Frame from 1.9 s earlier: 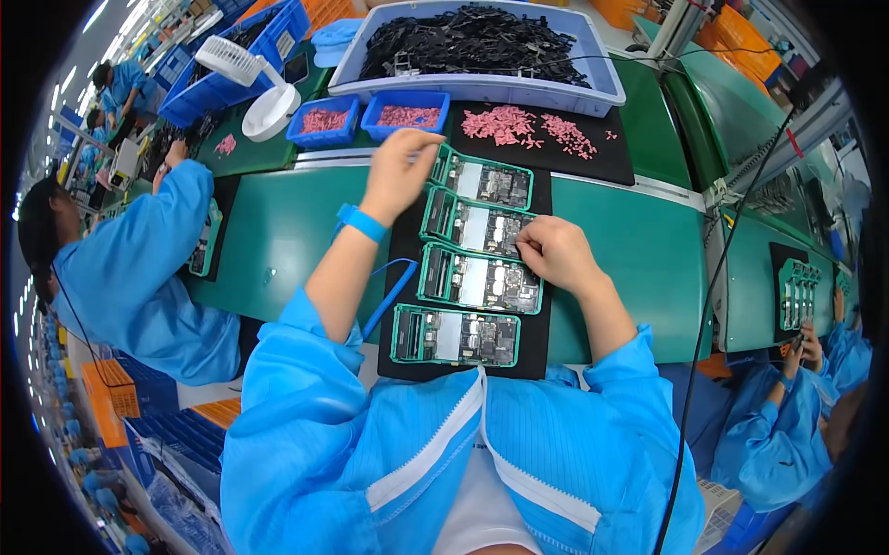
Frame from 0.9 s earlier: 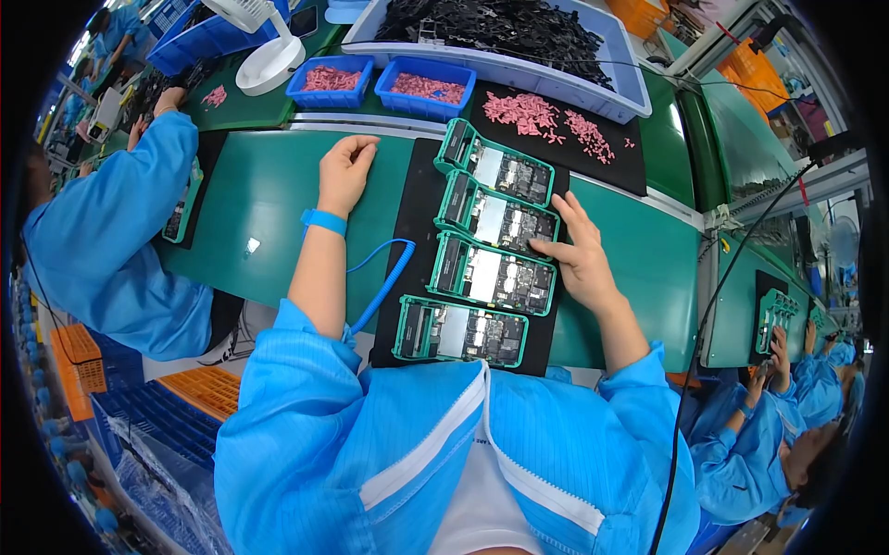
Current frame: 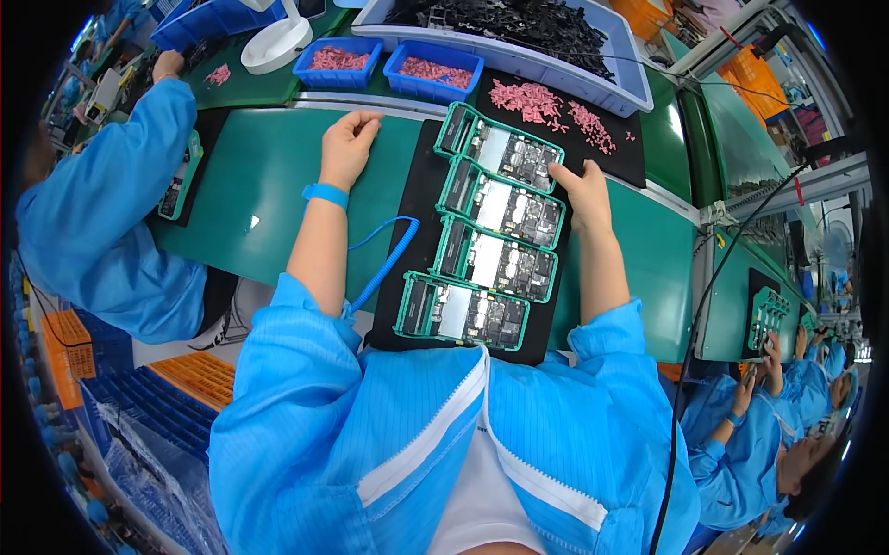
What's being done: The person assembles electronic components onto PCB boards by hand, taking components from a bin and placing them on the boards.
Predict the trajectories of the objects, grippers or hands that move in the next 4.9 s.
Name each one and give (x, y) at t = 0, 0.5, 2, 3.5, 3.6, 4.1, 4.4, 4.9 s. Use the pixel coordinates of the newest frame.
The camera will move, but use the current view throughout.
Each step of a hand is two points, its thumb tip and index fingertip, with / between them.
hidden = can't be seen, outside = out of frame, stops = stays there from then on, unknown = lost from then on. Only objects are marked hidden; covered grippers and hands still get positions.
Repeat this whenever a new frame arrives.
black tray of green phone housings: (486, 236) (553, 249) (601, 256) (601, 256) (601, 256) (601, 256) hidden hidden
left hand: (376, 122)/(380, 117) (323, 123)/(328, 119) (395, 183)/(397, 180) (414, 168)/(414, 170) (414, 168)/(414, 170) (420, 165)/(420, 163) (424, 168)/(423, 169) (429, 164)/(426, 163)
right hand: (550, 164)/(565, 163) (658, 281)/(677, 286) (498, 115)/(506, 113) (452, 157)/(460, 158) (454, 157)/(462, 159) (468, 155)/(474, 156) (471, 160)/(477, 161) (463, 147)/(466, 151)

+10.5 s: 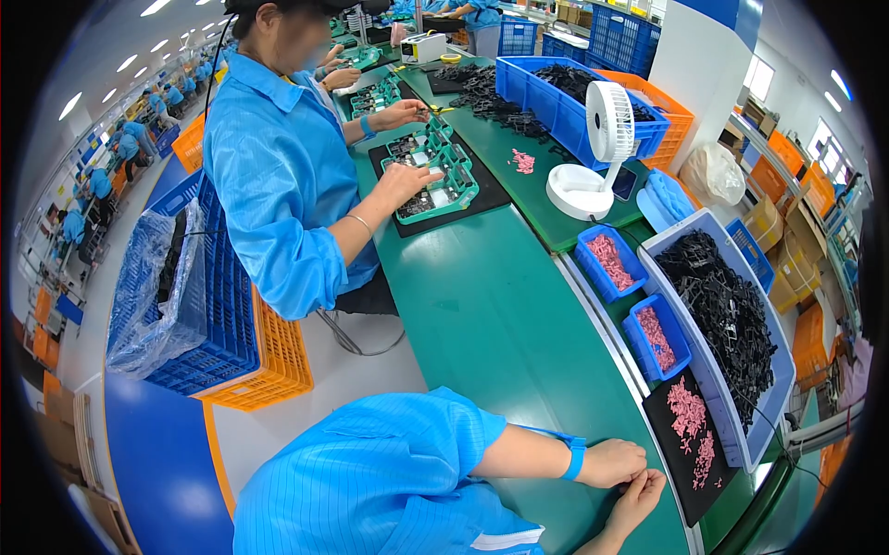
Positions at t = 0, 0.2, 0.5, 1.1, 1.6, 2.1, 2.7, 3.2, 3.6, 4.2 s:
black tray of green phone housings: (433, 175) (433, 175) (433, 175) (433, 175) (433, 175) (433, 175) (433, 175) (433, 175) (433, 175) (474, 273)
left hand: (629, 479)/(626, 477) (629, 479)/(626, 477) (629, 478)/(625, 477) (629, 479)/(624, 478) (628, 479)/(624, 478) (628, 479)/(626, 476) (621, 478)/(620, 475) (584, 476)/(589, 472) (468, 237)/(467, 236) (455, 214)/(453, 214)

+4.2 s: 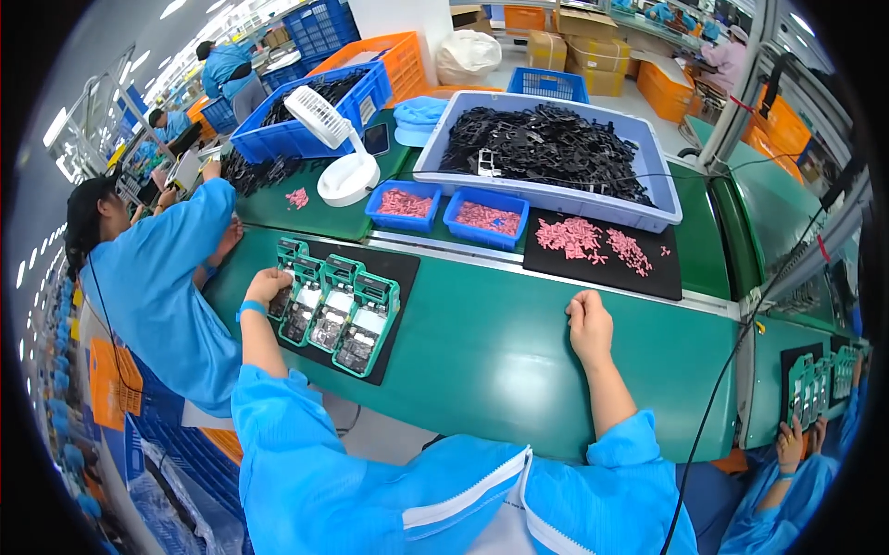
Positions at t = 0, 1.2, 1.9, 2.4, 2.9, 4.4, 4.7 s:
black tray of green phone housings: (338, 305) (523, 366) stops
left hand: (290, 281)/(289, 282) (491, 472)/(493, 472) (416, 446)/(412, 445) (566, 321)/(563, 317) (566, 323)/(560, 322) (605, 250)/(605, 248) (604, 249)/(603, 249)
right hand: (574, 303)/(575, 303) (597, 283)/(599, 281) (593, 287)/(593, 287) (596, 301)/(590, 293) (597, 304)/(588, 289) (638, 272)/(640, 273) (642, 279)/(643, 274)

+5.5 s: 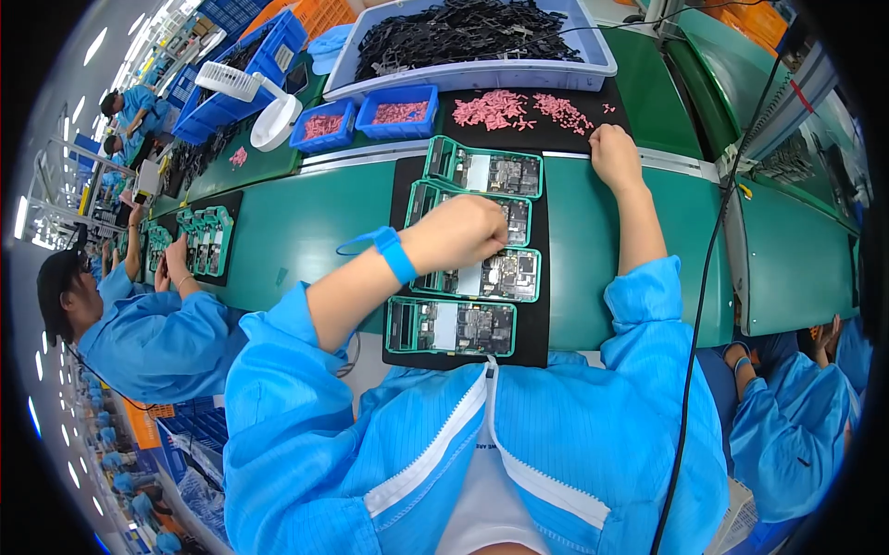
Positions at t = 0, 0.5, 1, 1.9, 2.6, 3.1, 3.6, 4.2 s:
left hand: (498, 242)/(493, 240) (511, 251)/(506, 249) (507, 265)/(503, 262) (471, 135)/(472, 131) (523, 122)/(518, 122) (514, 160)/(509, 157) (509, 180)/(506, 176) (502, 187)/(511, 185)
right hand: (595, 141)/(595, 139) (584, 217)/(587, 215) (508, 310)/(512, 308) (515, 324)/(504, 311) (542, 130)/(547, 128) (556, 192)/(562, 192) (547, 221)/(552, 220) (549, 219)/(554, 218)

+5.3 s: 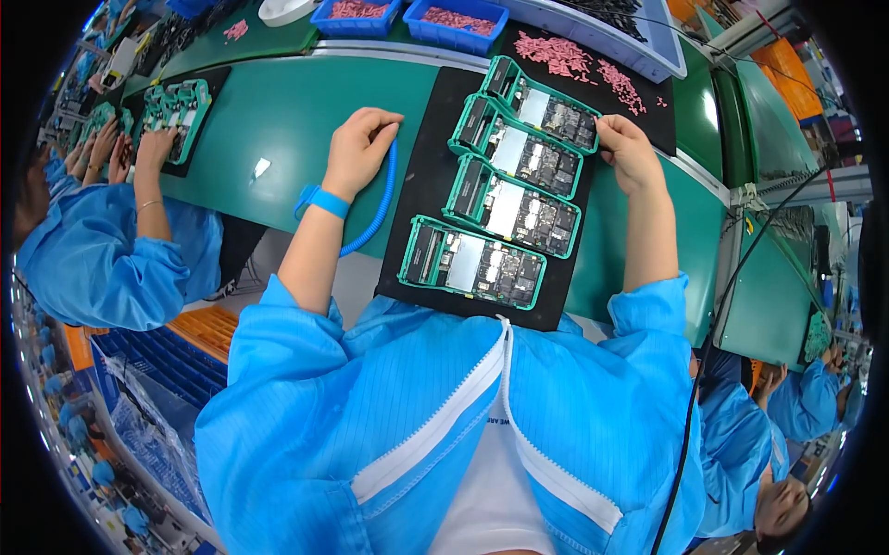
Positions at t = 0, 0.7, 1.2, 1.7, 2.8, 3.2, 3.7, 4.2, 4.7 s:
black tray of green phone housings: (503, 194) (505, 190) (569, 218) (615, 250) (606, 214) stops
black tray of green phone housings: (176, 118) (176, 118) (176, 118) (176, 118) (176, 118) (176, 118) (176, 118) (176, 118) (245, 139)
left hand: (393, 127)/(398, 118) (365, 132)/(370, 127) (281, 141)/(287, 139) (291, 132)/(294, 132) (446, 59)/(446, 59) (462, 63)/(461, 63) (398, 159)/(397, 159) (204, 169)/(206, 172) (194, 131)/(195, 134)
right hand: (593, 120)/(592, 124) (612, 158)/(613, 164) (682, 255)/(686, 263) (695, 319)/(695, 326) (442, 77)/(444, 74) (494, 78)/(496, 75) (490, 73)/(494, 75) (485, 86)/(489, 87) (440, 123)/(440, 123)

